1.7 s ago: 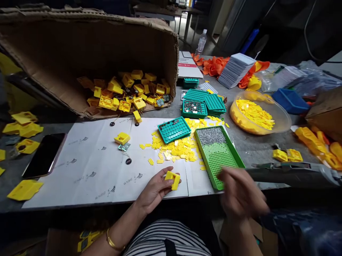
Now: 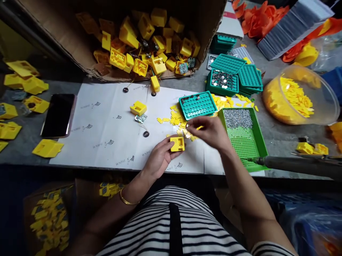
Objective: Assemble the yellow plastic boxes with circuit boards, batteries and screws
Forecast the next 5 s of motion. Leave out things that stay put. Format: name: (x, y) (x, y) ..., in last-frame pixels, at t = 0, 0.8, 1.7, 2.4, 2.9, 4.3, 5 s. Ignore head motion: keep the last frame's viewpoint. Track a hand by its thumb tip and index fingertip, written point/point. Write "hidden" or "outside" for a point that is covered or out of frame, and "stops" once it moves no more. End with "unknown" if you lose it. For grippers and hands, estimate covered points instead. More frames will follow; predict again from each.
yellow plastic box: (177, 144) (183, 150) (173, 140) (176, 146) (176, 144) (180, 162) (184, 161)
silver button batteries: (187, 126) (187, 146) (176, 136) (177, 139) (178, 141) (176, 157) hidden
small yellow battery cover: hidden hidden hidden (181, 142) (184, 140) (183, 157) (185, 155)
left hand: (176, 139)/(179, 135) (182, 147)/(183, 140) (171, 136)/(174, 131) (179, 144)/(180, 139) (172, 142)/(177, 138) (174, 154)/(176, 149) (183, 155)/(184, 152)
right hand: (190, 124)/(189, 123) (188, 146)/(187, 144) (190, 114)/(189, 114) (183, 144)/(182, 144) (185, 143)/(182, 137) (186, 159)/(185, 154) (219, 171)/(217, 165)

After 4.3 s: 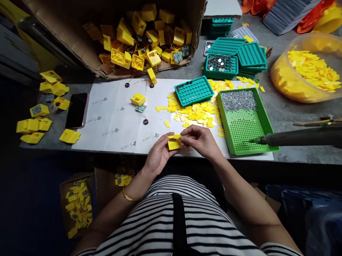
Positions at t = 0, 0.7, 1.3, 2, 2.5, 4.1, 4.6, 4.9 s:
yellow plastic box: (175, 142) (180, 143) (199, 149) (213, 153) (213, 151) (219, 156) (126, 171) hidden
grey electric screwdriver: (305, 137) (305, 137) outside (341, 101) (332, 100) outside (303, 147) (284, 142)
small yellow battery cover: (177, 137) (181, 138) (198, 144) (212, 147) (212, 146) hidden hidden hidden
left hand: (170, 137)/(173, 133) (179, 137)/(181, 135) (204, 143)/(201, 142) (216, 148)/(216, 148) (217, 147)/(216, 147) (227, 153)/(224, 155) (127, 163)/(124, 164) (123, 119)/(127, 112)
right hand: (179, 138)/(180, 135) (211, 146)/(208, 140) (299, 134)/(290, 118) (282, 101)/(279, 99) (274, 102)/(275, 98) (289, 178)/(267, 157) unknown

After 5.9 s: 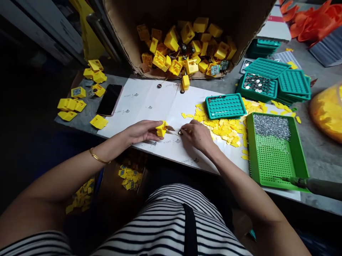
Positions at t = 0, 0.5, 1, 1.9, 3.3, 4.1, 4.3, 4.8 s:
yellow plastic box: (161, 129) (163, 129) (171, 129) (186, 159) (183, 158) (193, 168) stops
small circuit board: (169, 129) (172, 130) (178, 129) (188, 146) (194, 156) (199, 161) (197, 157) (199, 154)
round black wired buzzer: (181, 132) (182, 135) (183, 135) (202, 146) (205, 184) (206, 172) (202, 171) (198, 169)
left hand: (164, 123)/(165, 127) (161, 124)/(165, 128) (178, 125)/(175, 125) (184, 154)/(192, 148) (178, 147)/(183, 147) (197, 174)/(191, 156) (198, 175)/(190, 154) (195, 170)/(194, 155)
right hand: (183, 130)/(180, 130) (186, 135)/(181, 137) (185, 136)/(181, 136) (204, 146)/(200, 144) (206, 187)/(201, 181) (205, 174)/(206, 169) (203, 172)/(202, 168) (200, 173)/(198, 167)

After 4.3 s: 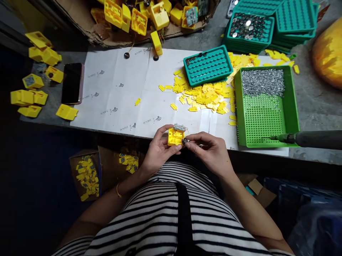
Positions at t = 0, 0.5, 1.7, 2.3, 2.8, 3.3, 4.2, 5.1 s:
yellow plastic box: (176, 137) (177, 138) (175, 144) (174, 150) (175, 145) (177, 141) (175, 145) (172, 147)
small circuit board: (180, 128) (182, 124) (187, 137) (186, 139) (187, 131) (181, 148) (177, 163) (176, 161)
round black wired buzzer: (185, 142) (182, 141) (178, 149) hidden hidden hidden (179, 150) (176, 151)
left hand: (182, 146)/(173, 126) (178, 142)/(178, 127) (183, 147)/(179, 134) (185, 149)/(181, 147) (182, 139)/(181, 138) (174, 137)/(179, 130) (178, 154)/(181, 137) (176, 151)/(177, 138)
right hand: (185, 142)/(185, 139) (183, 143)/(182, 139) (191, 144)/(192, 122) (189, 140)/(186, 138) (185, 137)/(191, 128) (185, 151)/(179, 151) (185, 164)/(176, 159) (184, 163)/(177, 161)

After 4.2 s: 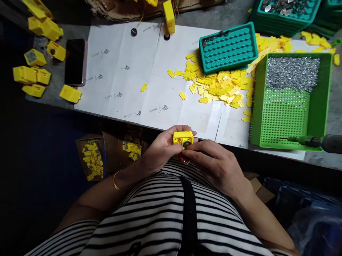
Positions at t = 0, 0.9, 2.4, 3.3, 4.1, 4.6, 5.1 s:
yellow plastic box: (183, 139) (180, 141) (182, 144) (183, 144) (202, 147) (199, 140) (216, 135)
small circuit board: (184, 158) (183, 156) (181, 147) (183, 142) (202, 148) (199, 140) (216, 135)
left hand: (186, 148)/(190, 130) (183, 145)/(185, 132) (179, 134)/(190, 130) (188, 145)/(192, 132) (202, 140)/(210, 133) (200, 139)/(205, 125) (217, 132)/(224, 125)
right hand: (192, 160)/(183, 153) (191, 158)/(184, 155) (189, 147)/(185, 144) (190, 143)/(185, 134) (210, 145)/(202, 139) (219, 146)/(214, 142) outside

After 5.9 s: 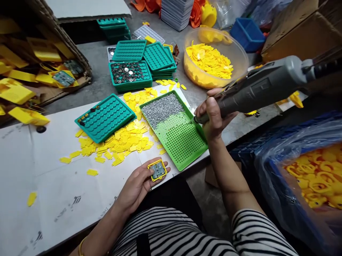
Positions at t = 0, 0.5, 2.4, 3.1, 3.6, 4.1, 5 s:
yellow plastic box: (157, 170) (157, 169) (153, 167) (129, 174) (103, 185) (82, 179) (71, 180)
grey electric screwdriver: (256, 89) (239, 85) (211, 140) (243, 119) (242, 127) stops
left hand: (157, 167)/(161, 159) (157, 166)/(161, 159) (154, 160)/(161, 156) (134, 180)/(130, 164) (104, 199)/(92, 173) (73, 178)/(90, 162) (66, 178)/(84, 165)
right hand: (209, 95)/(206, 92) (197, 90)/(189, 86) (136, 184)/(147, 167) (198, 141)/(199, 117) (95, 195)/(99, 164) (85, 97)/(85, 96) (93, 103)/(93, 102)

